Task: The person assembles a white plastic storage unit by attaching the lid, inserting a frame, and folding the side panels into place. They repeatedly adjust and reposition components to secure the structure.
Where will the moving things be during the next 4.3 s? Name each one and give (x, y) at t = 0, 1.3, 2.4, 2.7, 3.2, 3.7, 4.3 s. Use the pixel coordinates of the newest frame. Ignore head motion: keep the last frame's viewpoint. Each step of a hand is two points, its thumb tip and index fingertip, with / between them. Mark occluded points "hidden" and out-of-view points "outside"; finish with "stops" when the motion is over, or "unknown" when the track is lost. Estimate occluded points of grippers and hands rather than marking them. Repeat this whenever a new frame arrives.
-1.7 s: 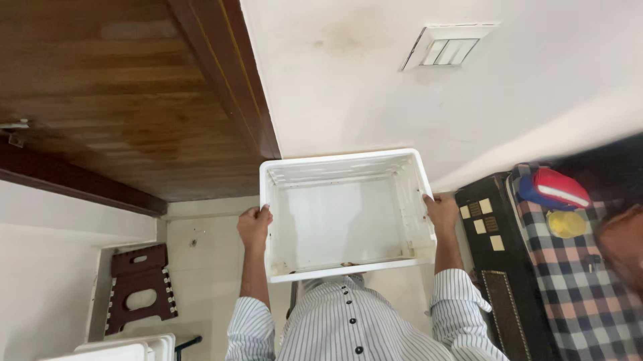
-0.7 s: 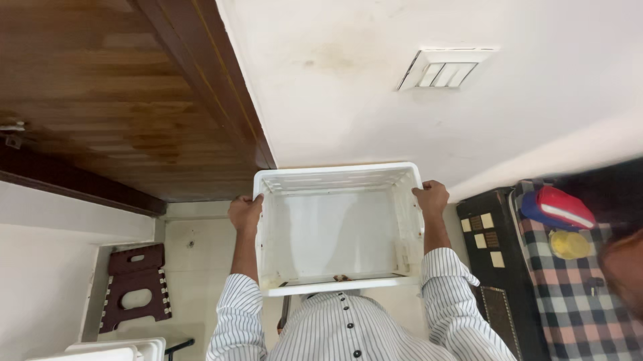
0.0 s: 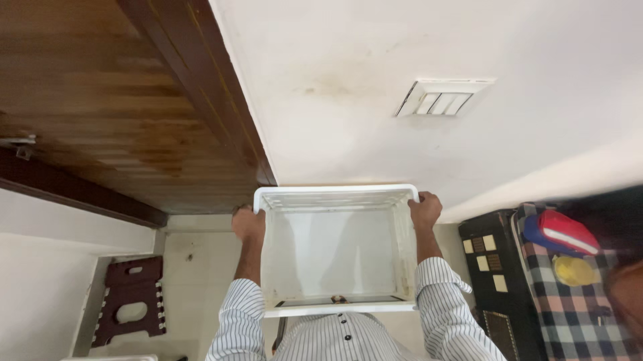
white rectangular plastic rim frame: (338, 249) (336, 255) (337, 281) (337, 283) (337, 296) (343, 320) (324, 346)
left hand: (261, 211)/(254, 213) (260, 223)/(251, 217) (251, 277)/(245, 257) (249, 302)/(240, 282) (252, 350)/(239, 332) outside outside
right hand: (411, 201)/(419, 195) (417, 207)/(422, 199) (420, 270)/(431, 258) (421, 286)/(430, 268) (426, 316)/(434, 298) (438, 343)/(442, 326) outside/(434, 350)

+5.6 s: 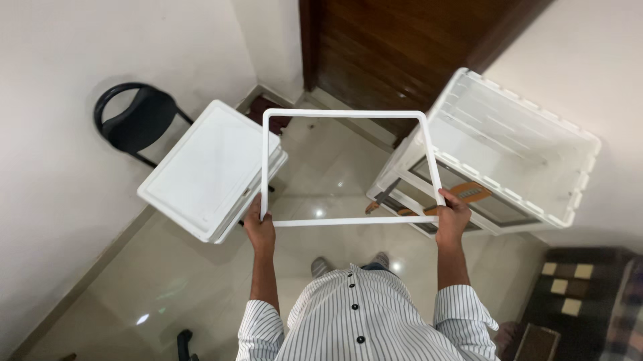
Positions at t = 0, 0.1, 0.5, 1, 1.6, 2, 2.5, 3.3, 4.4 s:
white rectangular plastic rim frame: (351, 167) (339, 166) (289, 171) (249, 179) (243, 172) (241, 170) (225, 169) (215, 177) (218, 168)
left hand: (267, 212)/(259, 193) (257, 218)/(248, 200) (219, 241)/(205, 223) (196, 258)/(179, 245) (198, 250)/(182, 238) (205, 245)/(187, 233) (199, 240)/(181, 230) (197, 247)/(180, 238) (183, 216)/(185, 212)
right hand: (440, 208)/(440, 190) (429, 202)/(428, 184) (379, 184)/(374, 167) (337, 171)/(328, 157) (328, 166)/(315, 152) (317, 164)/(303, 151) (295, 160)/(284, 148) (279, 161)/(268, 153) (275, 142)/(276, 144)

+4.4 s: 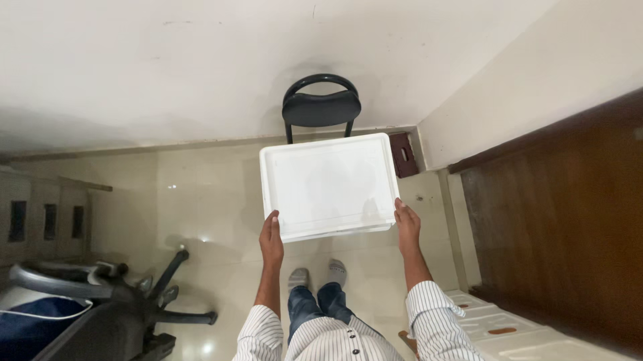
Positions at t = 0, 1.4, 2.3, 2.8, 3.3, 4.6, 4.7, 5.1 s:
left hand: (274, 219)/(275, 211) (347, 246)/(354, 222) (462, 334)/(467, 309) (509, 358)/(509, 335) outside/(552, 347) outside outside outside
right hand: (403, 204)/(397, 199) (486, 310)/(467, 280) outside outside outside outside outside outside

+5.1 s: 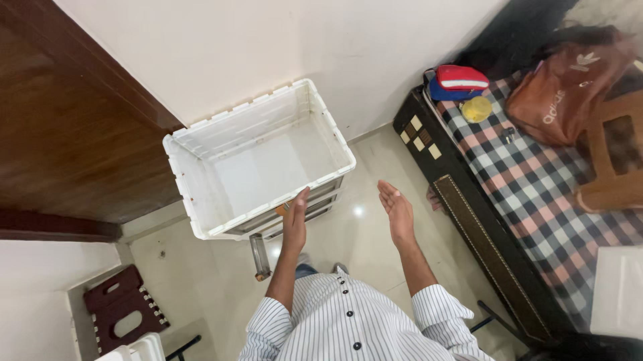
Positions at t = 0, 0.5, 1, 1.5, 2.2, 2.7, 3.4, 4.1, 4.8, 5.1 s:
door panel with orange handles: (285, 208) (285, 208) (285, 208) (282, 212) (284, 210) (282, 209) (282, 205) (278, 202) (275, 194) (274, 190)
left hand: (299, 201)/(307, 189) (307, 193)/(306, 179) (308, 193)/(307, 181) (309, 193)/(312, 184) (306, 194)/(311, 183) (295, 196)/(298, 188) (263, 206)/(261, 194) (266, 214)/(261, 188) (264, 204)/(257, 179) (262, 197)/(256, 172)
right hand: (398, 191)/(385, 182) (375, 182)/(363, 173) (361, 176)/(359, 164) (354, 175)/(349, 162) (357, 174)/(352, 160) (349, 179)/(346, 165) (325, 188)/(322, 168) (309, 196)/(306, 171) (308, 185)/(300, 161) (305, 178)/(297, 156)

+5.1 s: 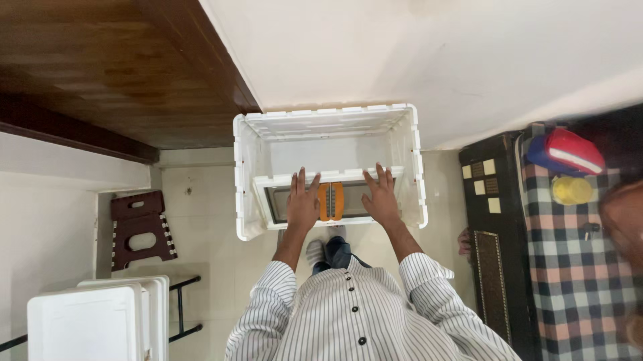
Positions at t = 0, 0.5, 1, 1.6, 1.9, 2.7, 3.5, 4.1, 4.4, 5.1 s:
door panel with orange handles: (330, 200) (330, 182) (329, 179) (331, 183) (326, 190) stops
left hand: (314, 202)/(318, 174) (311, 182)/(317, 160) (310, 180)/(315, 159) (314, 195)/(308, 180) (313, 188)/(304, 171) (300, 164)/(291, 148) (302, 134)/(292, 114) (302, 137)/(294, 116) (302, 140)/(292, 118) (305, 142)/(293, 118)
right hand: (363, 197)/(365, 171) (362, 178)/(361, 157) (361, 176)/(357, 156) (357, 189)/(362, 173) (353, 185)/(361, 169) (365, 154)/(373, 136) (368, 129)/(385, 107) (368, 131)/(391, 108) (371, 132)/(391, 108) (377, 136)/(387, 103)

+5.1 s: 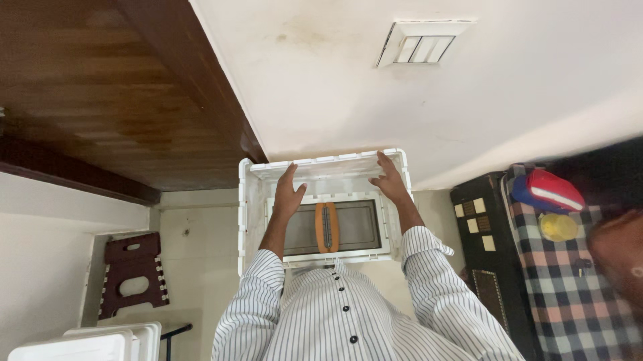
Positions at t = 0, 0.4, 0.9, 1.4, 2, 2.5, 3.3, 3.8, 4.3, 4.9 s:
white ribbed plastic folding panel: (323, 167) (323, 167) (324, 168) (324, 168) (324, 175) (321, 184) (321, 202) (319, 209) stops
left hand: (305, 186)/(294, 165) (304, 186)/(294, 165) (302, 183)/(293, 162) (302, 181)/(293, 161) (303, 192)/(296, 173) (307, 201)/(291, 184) (285, 228)/(290, 219) (291, 238)/(292, 230) (304, 246)/(302, 232) (341, 245)/(343, 232)
right hand: (370, 180)/(378, 151) (376, 185)/(379, 154) (379, 184)/(379, 155) (378, 186)/(374, 162) (380, 183)/(378, 169) (367, 198)/(379, 180) (361, 229)/(366, 217) (358, 244)/(363, 233) (365, 251)/(371, 237) (437, 273)/(421, 255)

